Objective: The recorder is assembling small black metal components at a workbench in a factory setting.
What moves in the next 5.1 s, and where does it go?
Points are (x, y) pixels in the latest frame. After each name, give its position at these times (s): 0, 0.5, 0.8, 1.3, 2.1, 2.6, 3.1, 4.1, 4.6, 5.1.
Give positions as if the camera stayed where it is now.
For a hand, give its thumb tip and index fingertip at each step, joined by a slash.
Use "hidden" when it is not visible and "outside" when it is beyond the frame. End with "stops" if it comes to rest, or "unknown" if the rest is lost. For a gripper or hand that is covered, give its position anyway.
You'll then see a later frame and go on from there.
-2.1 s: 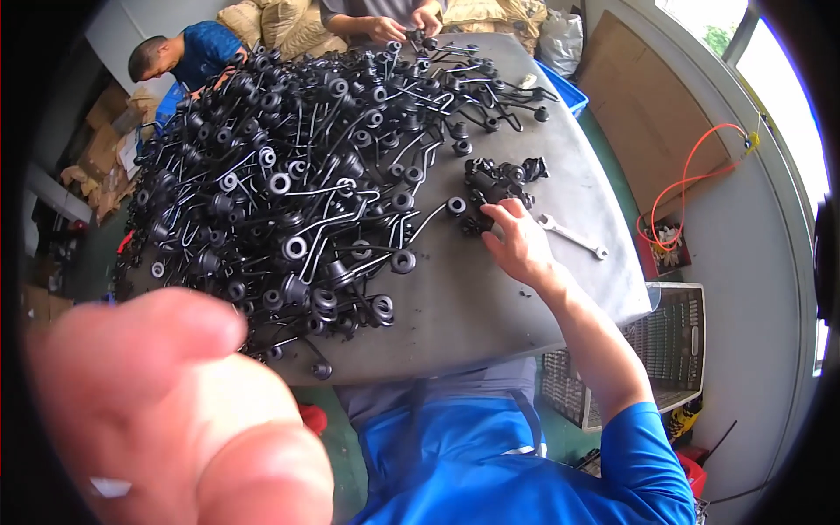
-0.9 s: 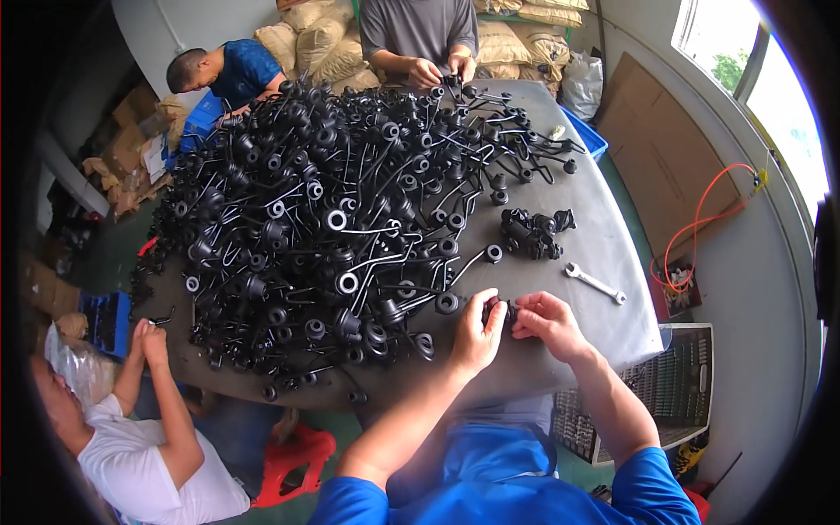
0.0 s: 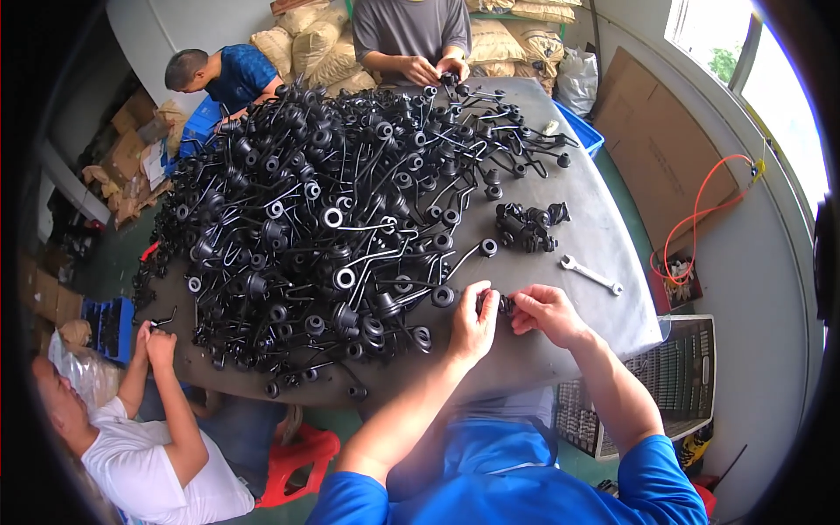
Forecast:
black metal clamp with bolt: (496, 304) (509, 301) (546, 291) (494, 322) (480, 310) (483, 313) (524, 319) (519, 316) (523, 294) (506, 299)
black wire saddle rail with springs: hidden hidden hidden hidden (546, 269) (513, 294) (513, 294) (513, 294) (514, 308) (511, 306)
left hand: (493, 294)/(487, 284) (508, 289)/(498, 278) (547, 296)/(538, 274) (509, 321)/(497, 302) (491, 311)/(477, 295) (493, 321)/(475, 286) (513, 339)/(510, 302) (500, 316)/(504, 306) (506, 298)/(506, 287) (493, 300)/(493, 288)
right hand: (518, 298)/(511, 296) (528, 297)/(523, 297) (551, 305)/(549, 282) (440, 279)/(427, 231) (527, 257)/(522, 217) (524, 339)/(519, 303) (527, 335)/(524, 304) (523, 330)/(520, 306) (514, 309)/(514, 283) (504, 316)/(504, 291)

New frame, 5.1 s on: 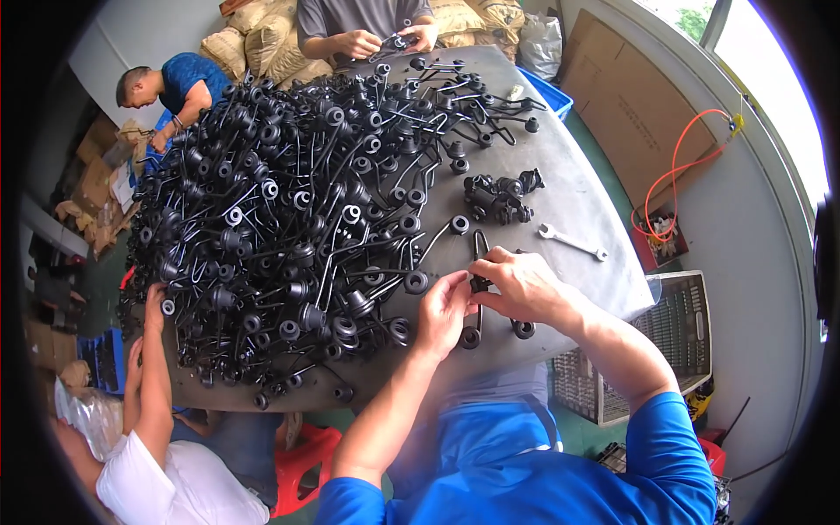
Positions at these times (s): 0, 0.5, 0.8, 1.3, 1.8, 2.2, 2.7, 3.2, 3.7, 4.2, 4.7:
black metal clamp with bolt: (482, 282) (486, 278) (485, 279) (488, 282) (485, 276) (477, 271) (495, 268) (495, 273) (496, 271) (499, 272) (505, 273)
black wire saddle rail with springs: (488, 289) (491, 285) (490, 285) (491, 285) (488, 283) (483, 280) (508, 280) (507, 283) stops
small black clamp plate: (526, 260) (526, 260) (528, 256) (510, 275) (507, 275) hidden hidden hidden hidden hidden hidden
left hand: (468, 284)/(467, 272) (484, 275)/(471, 260) (482, 277)/(471, 262) (472, 276)/(466, 258) (492, 282)/(468, 259) (493, 278)/(474, 257) (513, 270)/(495, 250) (506, 262)/(503, 252) (508, 265)/(505, 253) (508, 262)/(506, 253) (508, 257)/(510, 256)
right hand: (481, 301)/(479, 274) (541, 250)/(544, 236) (525, 264)/(534, 253) (504, 276)/(511, 278) (510, 285)/(508, 277) (522, 277)/(519, 258) (524, 279)/(524, 277) (528, 289)/(520, 273) (531, 269)/(530, 267) (529, 283)/(523, 275) (528, 275)/(530, 276)

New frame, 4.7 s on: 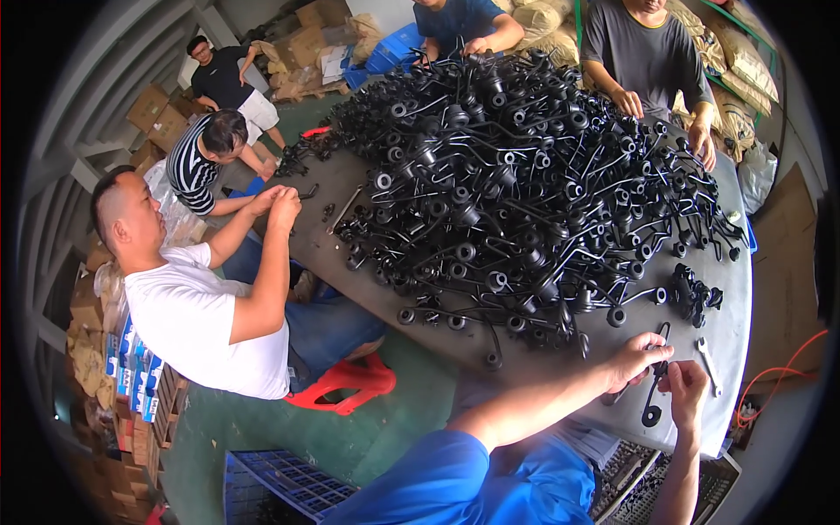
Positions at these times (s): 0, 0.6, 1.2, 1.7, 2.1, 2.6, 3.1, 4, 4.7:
black metal clamp with bolt: (658, 357) (661, 365) (673, 375) (659, 356) (660, 341) (677, 332) (687, 428) (732, 485) hidden
black wire saddle rail with springs: (654, 370) (654, 375) (669, 387) (653, 358) (656, 346) (669, 326) (703, 410) (729, 473) hidden
silver open-end wrench: (709, 366) (709, 366) (709, 366) (708, 368) (693, 369) (691, 368) stops
left hand: (671, 346)/(666, 347) (674, 346)/(670, 350) (688, 364)/(684, 356) (662, 335)/(661, 331) (669, 335)/(663, 317) (677, 341)/(679, 317) (669, 448)/(686, 436) (669, 406)/(686, 375) (637, 387)/(646, 376)
right hand: (670, 370)/(670, 372) (676, 367)/(666, 387) (689, 375)/(675, 390) (710, 397)/(720, 384) (690, 401)/(691, 402) (695, 397)/(694, 392) (730, 368)/(723, 378) (729, 481)/(722, 484) (748, 359)/(755, 343)

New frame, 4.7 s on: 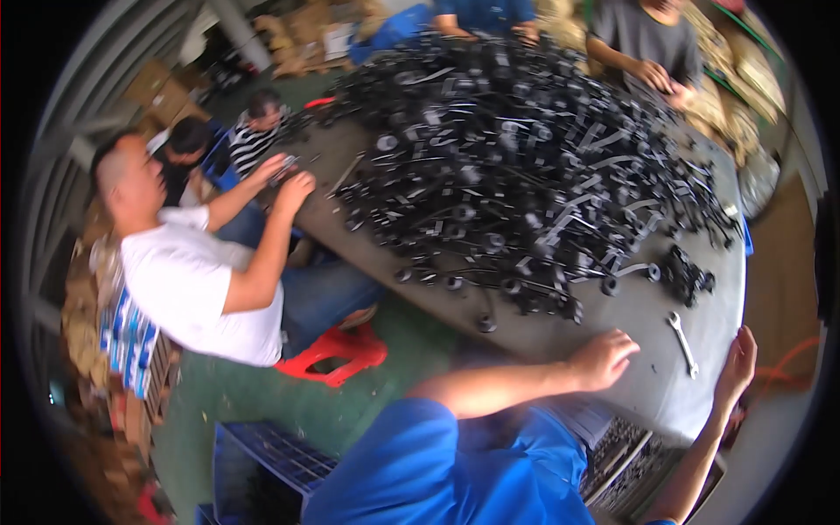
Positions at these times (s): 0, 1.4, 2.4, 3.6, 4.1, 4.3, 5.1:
left hand: (625, 360)/(634, 349) (655, 319)/(649, 309) (649, 311)/(644, 310) (658, 303)/(654, 301) (657, 306)/(651, 299) (654, 306)/(648, 299) (657, 332)/(654, 313)
right hand: (736, 342)/(744, 328) (660, 332)/(654, 336) (656, 333)/(650, 331) (667, 327)/(662, 321) (673, 322)/(664, 313) (658, 327)/(660, 315) (638, 341)/(644, 315)

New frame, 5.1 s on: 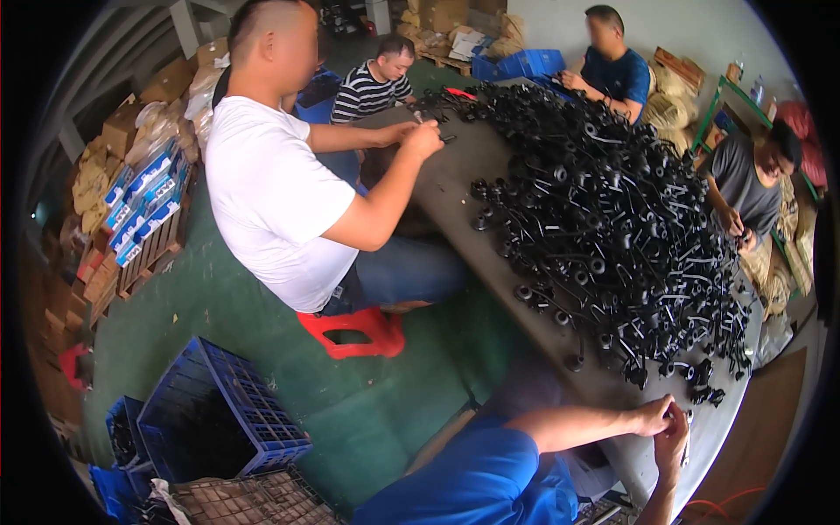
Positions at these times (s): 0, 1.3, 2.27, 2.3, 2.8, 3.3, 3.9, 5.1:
left hand: (672, 423)/(673, 407) (662, 418)/(661, 415) (657, 418)/(664, 407) (657, 420)/(665, 408) (651, 423)/(663, 413) (659, 337)/(669, 327) (597, 244)/(600, 222) (632, 259)/(642, 223)
right hand: (660, 423)/(672, 404) (659, 427)/(666, 414) (649, 428)/(661, 414) (650, 428)/(662, 416) (650, 430)/(663, 417) stops

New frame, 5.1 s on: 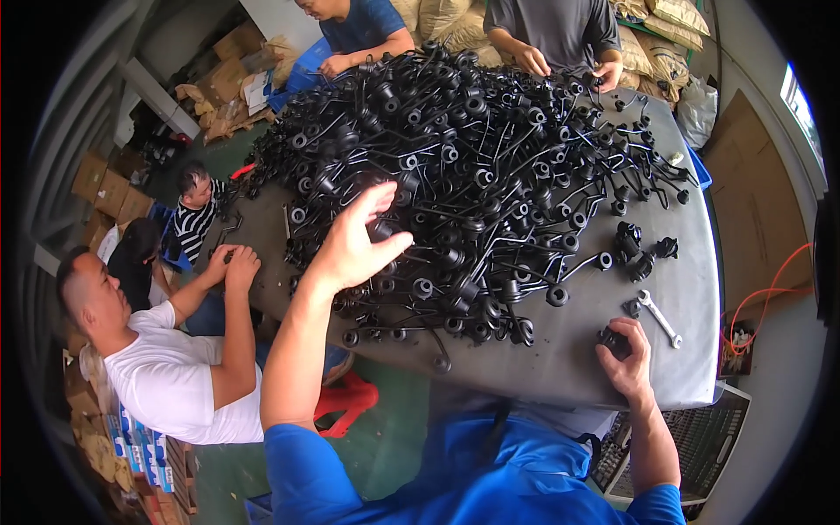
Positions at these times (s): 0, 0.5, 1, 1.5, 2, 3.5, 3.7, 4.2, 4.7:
black metal clamp with bolt: (614, 341) (615, 338) (615, 338) (630, 315) (650, 331) (604, 331) (605, 329) (599, 323) (599, 324)
black wire saddle rail with springs: hidden (392, 138) (302, 27) (585, 320) (606, 333) (603, 339) stops
left hand: (405, 237)/(393, 187) (387, 143)/(392, 140) outside (608, 306)/(608, 283) (615, 336)/(616, 299) (600, 329)/(596, 306) (605, 329)/(600, 306) (596, 324)/(591, 302) (594, 319)/(590, 300)
right hand: (602, 350)/(614, 328) (603, 346)/(615, 325) (603, 347)/(614, 327) (618, 325)/(629, 308) (638, 340)/(650, 319) (648, 319)/(652, 302) (631, 314)/(630, 297) (631, 341)/(636, 329) (630, 323)/(635, 314)

